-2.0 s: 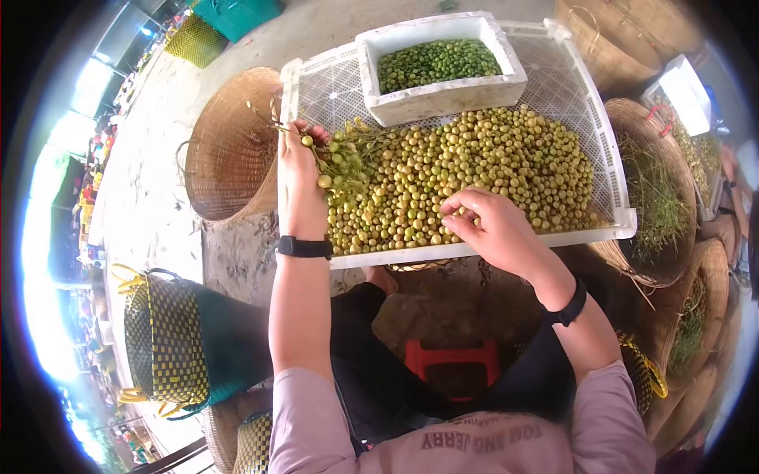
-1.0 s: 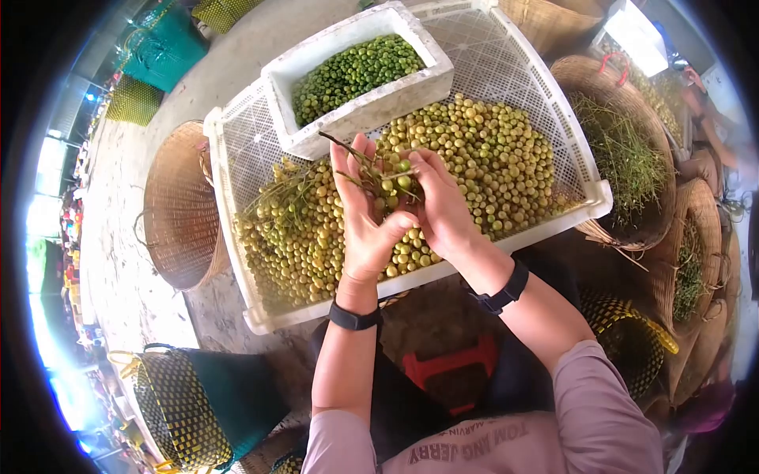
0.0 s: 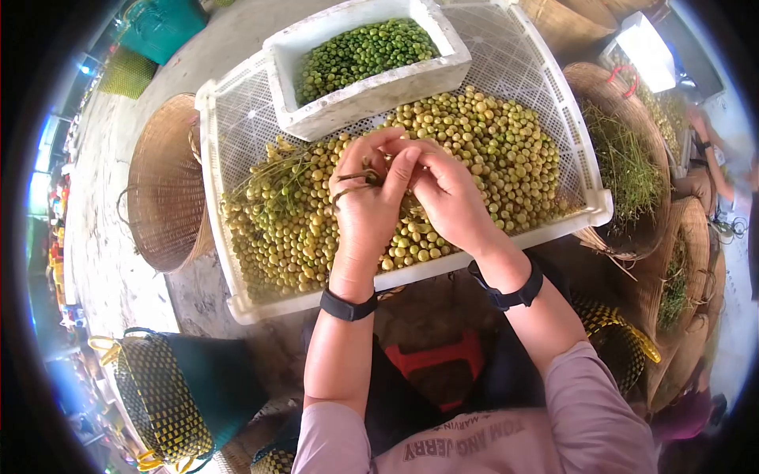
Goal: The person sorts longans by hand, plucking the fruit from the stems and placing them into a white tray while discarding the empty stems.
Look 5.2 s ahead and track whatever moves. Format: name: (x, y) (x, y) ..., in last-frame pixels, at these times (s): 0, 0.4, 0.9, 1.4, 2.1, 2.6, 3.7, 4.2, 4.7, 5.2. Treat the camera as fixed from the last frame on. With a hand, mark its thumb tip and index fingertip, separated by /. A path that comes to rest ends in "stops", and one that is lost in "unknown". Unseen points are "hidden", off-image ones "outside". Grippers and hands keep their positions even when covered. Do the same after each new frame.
longan sprig bunch: (391, 190) (371, 192) (379, 201) (349, 195) (330, 192) (347, 192) (279, 231) (312, 209) (325, 202) (315, 196)
left hand: (414, 154)/(401, 137) (334, 134)/(358, 141) (346, 135)/(369, 162) (300, 136)/(315, 151) (284, 140)/(297, 149) (292, 139)/(307, 149) (237, 164)/(231, 187) (264, 152)/(261, 165) (282, 153)/(279, 160) (271, 156)/(268, 158)
right hand: (409, 158)/(398, 153) (445, 135)/(430, 129) (412, 157)/(402, 175) (440, 145)/(425, 151) (403, 183)/(391, 202) (401, 185)/(398, 197) (360, 199)/(358, 211) (403, 196)/(395, 191) (393, 212)/(400, 187) (442, 172)/(425, 175)

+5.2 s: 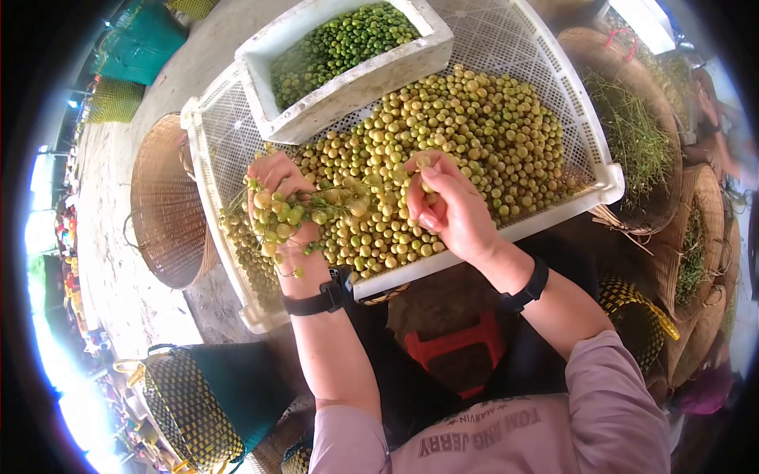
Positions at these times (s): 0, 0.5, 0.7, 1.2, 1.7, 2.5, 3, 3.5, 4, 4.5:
longan sprig bunch: (301, 209) (305, 212) (308, 214) (310, 213) (305, 231) (411, 181) (344, 233) (268, 257) (246, 274) (245, 269)
left hand: (250, 175)/(248, 178) (251, 177)/(246, 183) (253, 176)/(250, 181) (254, 174)/(251, 182) (246, 177)/(242, 190) (429, 165)/(415, 180) (298, 145)/(305, 177) (215, 205)/(221, 225) (192, 233)/(199, 247) (196, 224)/(203, 241)
right hand: (430, 168)/(412, 173) (404, 179)/(379, 192) (406, 173)/(381, 199) (418, 161)/(419, 180) (425, 163)/(404, 180) (450, 139)/(421, 150) (480, 115)/(440, 127) (428, 206)/(417, 185) (484, 115)/(485, 96) (382, 182)/(372, 162)

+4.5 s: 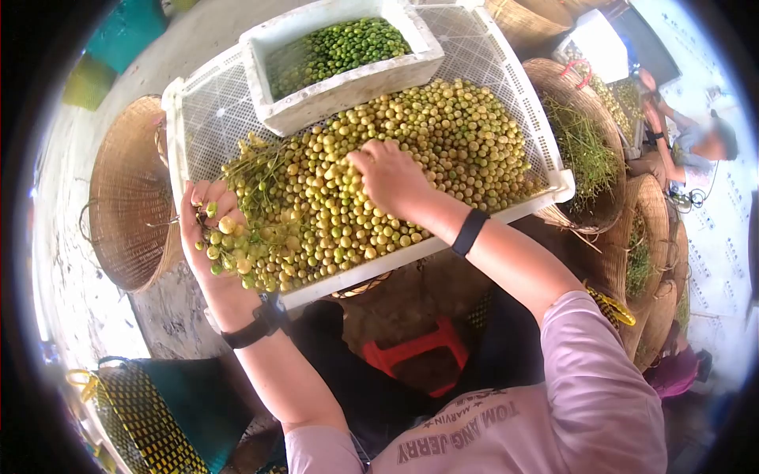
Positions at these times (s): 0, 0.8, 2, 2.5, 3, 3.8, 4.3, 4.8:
longan sprig bunch: (238, 241) (295, 218) (324, 195) (320, 186) (321, 184) (298, 183) (306, 185) (279, 188)
left hand: (191, 185)/(197, 204) (242, 142)/(245, 167) (277, 126)/(277, 148) (266, 139)/(269, 154) (266, 142)/(269, 151) (254, 150)/(258, 152) (263, 148)/(266, 155) (241, 155)/(244, 161)
right hand: (372, 173)/(362, 155) (395, 177)/(396, 184) (400, 171)/(388, 186) (375, 195)/(375, 192) (378, 188)/(377, 174) (396, 186)/(391, 196) (382, 180)/(377, 196) (438, 131)/(402, 137)

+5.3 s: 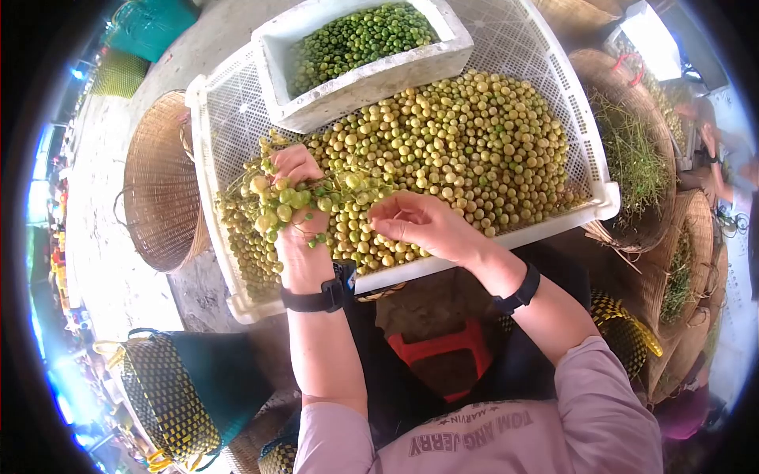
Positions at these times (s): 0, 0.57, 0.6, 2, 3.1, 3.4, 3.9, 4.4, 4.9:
longan sprig bunch: (304, 197) (305, 196) (303, 196) (323, 204) (317, 192) (330, 189) (323, 189) (354, 187) (346, 183)
left hand: (266, 160)/(266, 168) (261, 161)/(266, 164) (260, 163)/(263, 165) (271, 143)/(271, 167) (282, 169)/(288, 167) (299, 170)/(306, 167) (294, 170)/(301, 165) (308, 164)/(336, 157) (301, 162)/(325, 152)
right hand: (381, 225)/(376, 225) (390, 225)/(374, 230) (389, 229)/(373, 235) (401, 198)/(397, 197) (407, 199)/(397, 208) (382, 200)/(377, 195) (389, 202)/(381, 216) (374, 197)/(378, 195) (380, 202)/(382, 212)

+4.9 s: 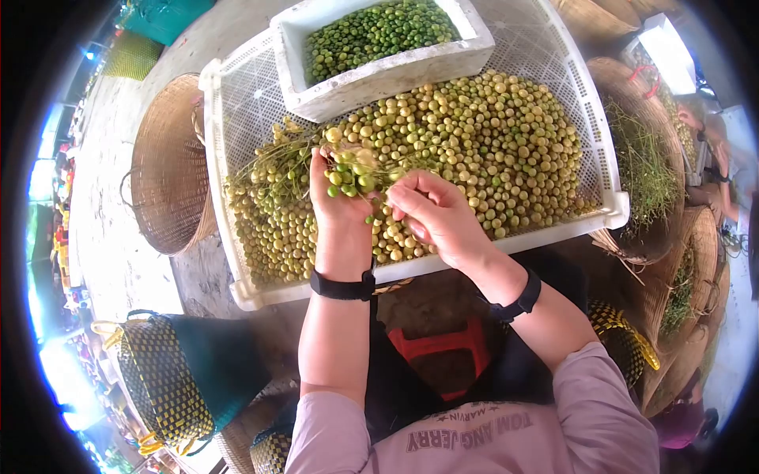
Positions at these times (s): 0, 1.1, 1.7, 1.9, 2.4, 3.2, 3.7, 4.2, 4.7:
longan sprig bunch: (361, 174) (349, 176) (365, 180) (365, 178) (392, 176) (391, 189) (370, 183) (386, 175) (389, 175)
left hand: (316, 151)/(341, 142) (292, 133)/(316, 148) (326, 120)/(346, 144) (327, 118)/(345, 146) (367, 118)/(385, 151) (372, 119)/(392, 152) (331, 118)/(356, 142) (343, 118)/(369, 148) (335, 122)/(363, 149)
right hand: (396, 195)/(396, 205) (436, 165)/(423, 177) (445, 158)/(439, 169) (457, 133)/(450, 132) (420, 171)/(415, 184) (402, 201)/(400, 197) (428, 174)/(425, 177) (406, 180)/(407, 184) (400, 195)/(418, 182)

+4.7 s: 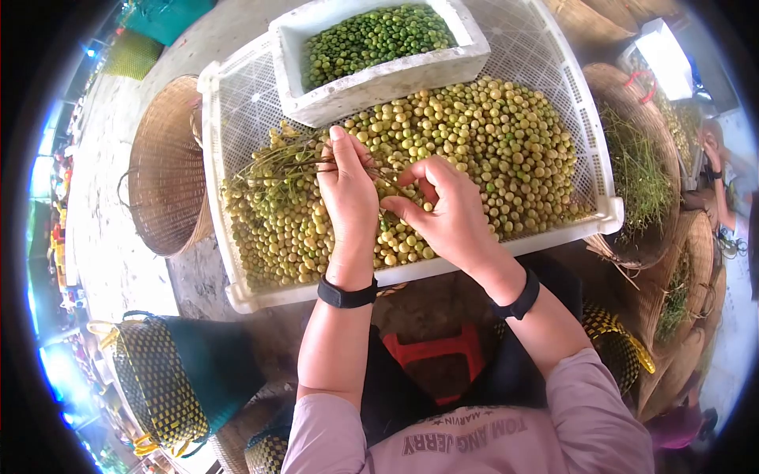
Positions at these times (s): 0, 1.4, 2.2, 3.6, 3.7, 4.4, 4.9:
longan sprig bunch: (383, 181) (379, 189) (355, 187) (354, 183) (351, 183) (379, 183) (412, 180)
left hand: (331, 128)/(358, 155) (334, 128)/(358, 149) (315, 128)/(330, 150) (299, 132)/(323, 149) (291, 133)/(314, 149) (347, 126)/(369, 149) (402, 140)/(422, 142)
right hand: (393, 201)/(411, 188) (400, 190)/(400, 185) (421, 184)/(410, 189) (412, 187)/(399, 200) (423, 177)/(409, 190) (410, 167)/(408, 152) (449, 138)/(440, 147)

